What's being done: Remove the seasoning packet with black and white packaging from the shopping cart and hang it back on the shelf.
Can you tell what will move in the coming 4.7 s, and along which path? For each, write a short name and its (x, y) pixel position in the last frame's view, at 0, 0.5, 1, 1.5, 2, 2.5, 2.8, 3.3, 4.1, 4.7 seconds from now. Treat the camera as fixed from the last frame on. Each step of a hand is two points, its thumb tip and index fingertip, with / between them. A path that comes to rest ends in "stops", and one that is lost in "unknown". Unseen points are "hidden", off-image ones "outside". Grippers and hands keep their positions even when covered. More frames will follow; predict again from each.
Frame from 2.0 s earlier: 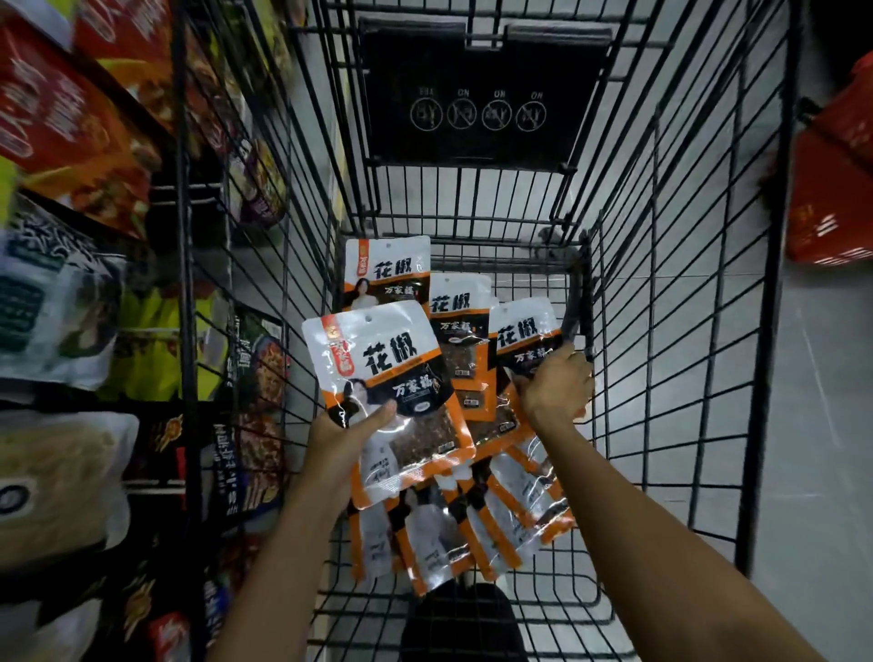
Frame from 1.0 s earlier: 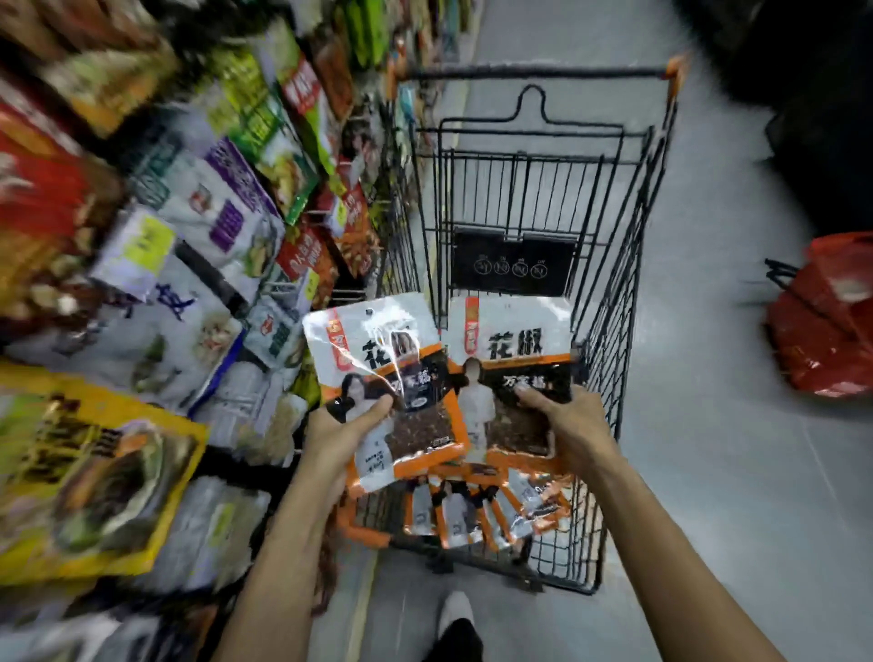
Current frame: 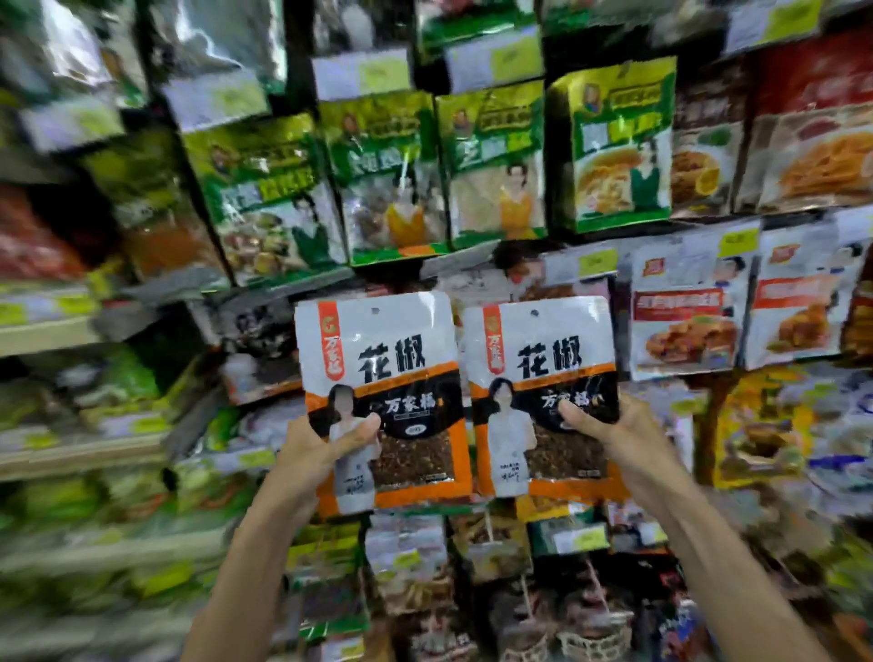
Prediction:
black and white peppercorn packet: (385, 401) (77, 429) (38, 415) (65, 404) (63, 396) (83, 409) (123, 409) (175, 381) (211, 353) (200, 345)
black and white peppercorn packet: (543, 399) (197, 415) (164, 373) (179, 371) (208, 358) (205, 350) (121, 314) (121, 314) hidden hidden
left hand: (383, 417)/(342, 404) (86, 446)/(96, 428) (55, 431)/(58, 422) (75, 414)/(87, 413) (79, 410)/(85, 415) (108, 426)/(100, 395) (150, 422)/(154, 402) (53, 322)/(51, 308) (79, 328)/(78, 314) (199, 391)/(208, 378)
right hand: (557, 405)/(557, 406) (269, 411)/(277, 406) (220, 367)/(228, 368) (221, 370)/(235, 363) (234, 353)/(274, 338) (261, 374)/(281, 369) (184, 396)/(194, 394) (229, 377)/(234, 368) (247, 346)/(259, 341) (296, 409)/(296, 405)

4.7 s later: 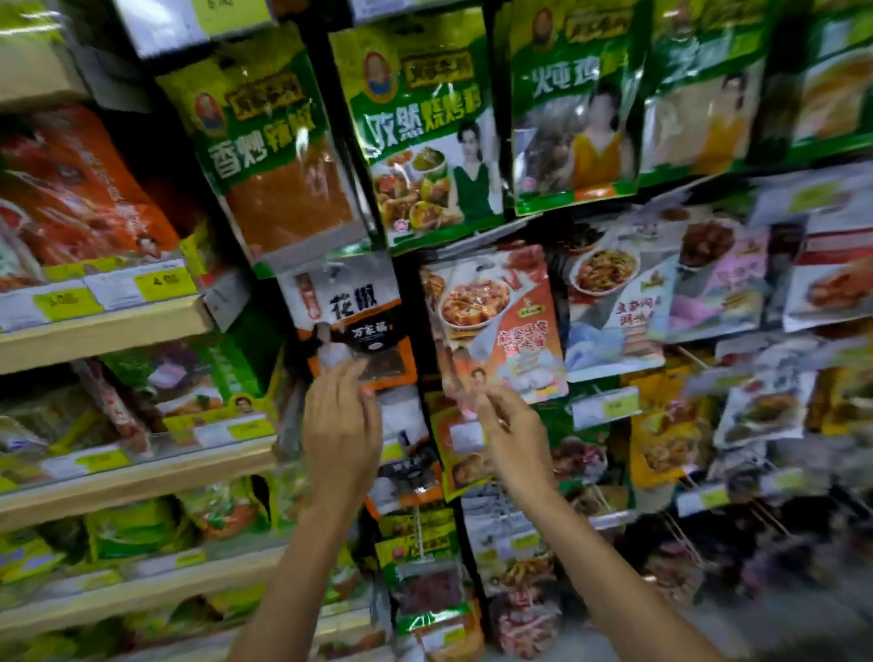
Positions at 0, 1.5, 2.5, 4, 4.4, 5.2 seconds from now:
black and white peppercorn packet: hidden outside outside outside outside (779, 346)
left hand: (361, 383)/(359, 366) outside outside outside outside outside/(731, 319)
right hand: (475, 395)/(465, 390) outside outside outside outside outside

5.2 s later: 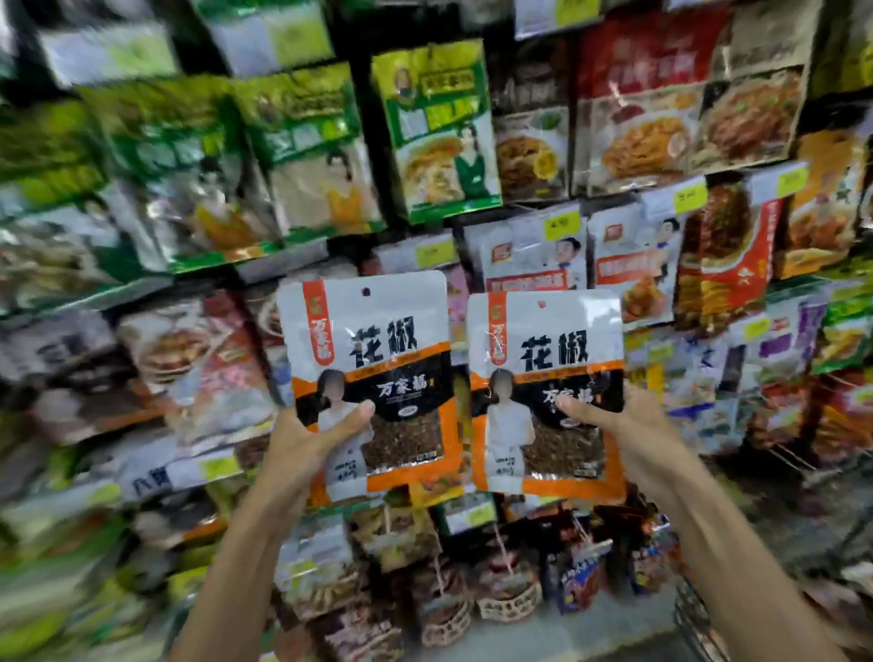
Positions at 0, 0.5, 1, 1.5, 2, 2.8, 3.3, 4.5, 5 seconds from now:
black and white peppercorn packet: (370, 386) outside outside outside outside (0, 436) (27, 406) (38, 388) hidden
black and white peppercorn packet: (547, 394) (113, 439) (0, 426) (46, 398) (63, 389) outside hidden hidden hidden
left hand: (373, 406)/(326, 364) outside outside outside outside outside outside (201, 507)/(224, 512) outside
right hand: (556, 401)/(559, 390) (124, 443)/(138, 419) outside/(27, 397) (45, 391)/(65, 381) (72, 393)/(105, 385) (37, 415)/(23, 404) (57, 385)/(49, 376) (351, 578)/(336, 582) outside

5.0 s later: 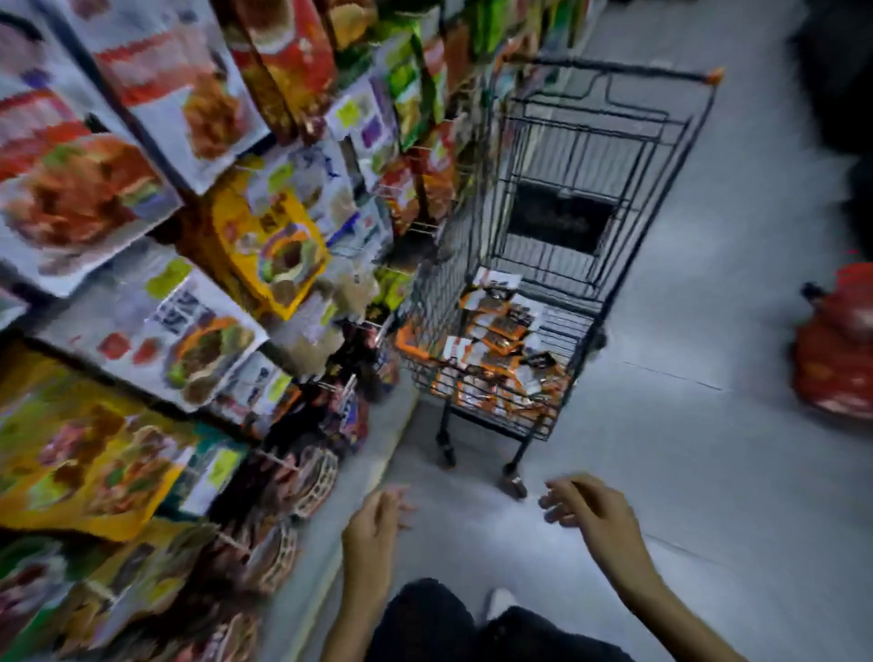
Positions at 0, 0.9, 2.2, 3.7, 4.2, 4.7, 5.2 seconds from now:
black and white peppercorn packet: hidden (520, 273) (533, 271) (490, 280) (487, 249) (421, 199) outside
black and white peppercorn packet: hidden (507, 294) hidden (538, 321) (552, 282) (545, 206) (264, 219)
left hand: (388, 499)/(408, 498) (441, 250)/(438, 248) (502, 260)/(493, 255) (485, 288)/(479, 281) (485, 256)/(476, 254) (425, 212)/(413, 205) outside
right hand: (554, 483)/(544, 495) (550, 320)/(541, 325) (541, 308)/(540, 298) (532, 330)/(537, 335) (550, 291)/(553, 299) (545, 218)/(544, 223) (282, 217)/(279, 212)

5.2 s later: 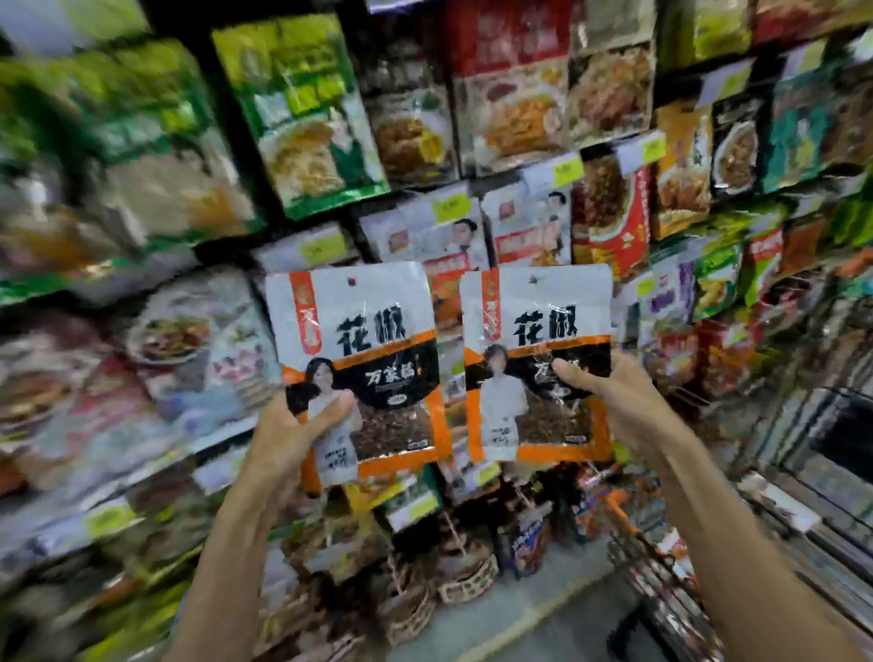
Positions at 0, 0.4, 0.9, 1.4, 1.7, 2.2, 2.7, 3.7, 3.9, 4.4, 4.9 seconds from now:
black and white peppercorn packet: (359, 373) outside outside outside outside outside outside outside outside outside hidden
black and white peppercorn packet: (537, 363) (42, 468) outside outside outside outside outside hidden hidden hidden hidden
left hand: (353, 395)/(339, 373) outside outside outside outside outside outside outside outside outside (315, 555)/(334, 560)
right hand: (549, 364)/(549, 357) (76, 456)/(93, 443) outside outside outside outside outside outside outside outside (476, 590)/(452, 607)

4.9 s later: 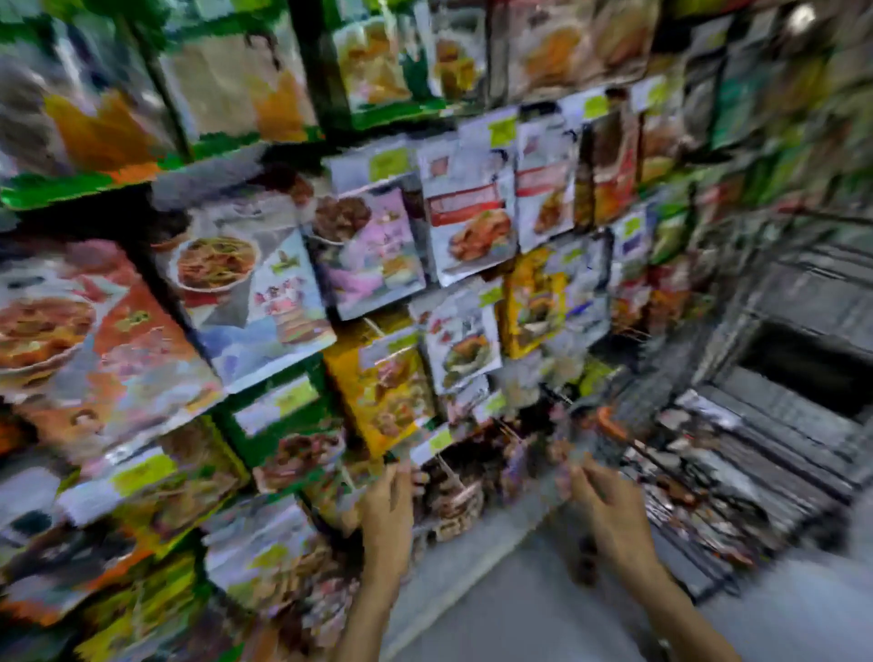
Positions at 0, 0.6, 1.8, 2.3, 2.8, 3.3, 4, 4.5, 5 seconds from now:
black and white peppercorn packet: hidden (731, 410) (695, 456) (721, 416) (689, 424) (679, 422) (678, 342) (525, 288) outside
black and white peppercorn packet: hidden (752, 514) (752, 514) (752, 514) (735, 501) (739, 492) (794, 368) (685, 285) (302, 322)
left hand: (403, 470)/(423, 472) (655, 433)/(657, 436) (653, 373)/(652, 375) (716, 413)/(705, 415) (688, 431)/(683, 425) (682, 425)/(669, 425) (693, 340)/(677, 332) (549, 291)/(530, 294) outside
right hand: (568, 473)/(553, 488) (777, 505)/(767, 497) (702, 484)/(704, 490) (735, 452)/(736, 442) (734, 503)/(774, 510) (733, 486)/(755, 499) (795, 375)/(799, 384) (692, 294)/(683, 292) (326, 331)/(323, 331)

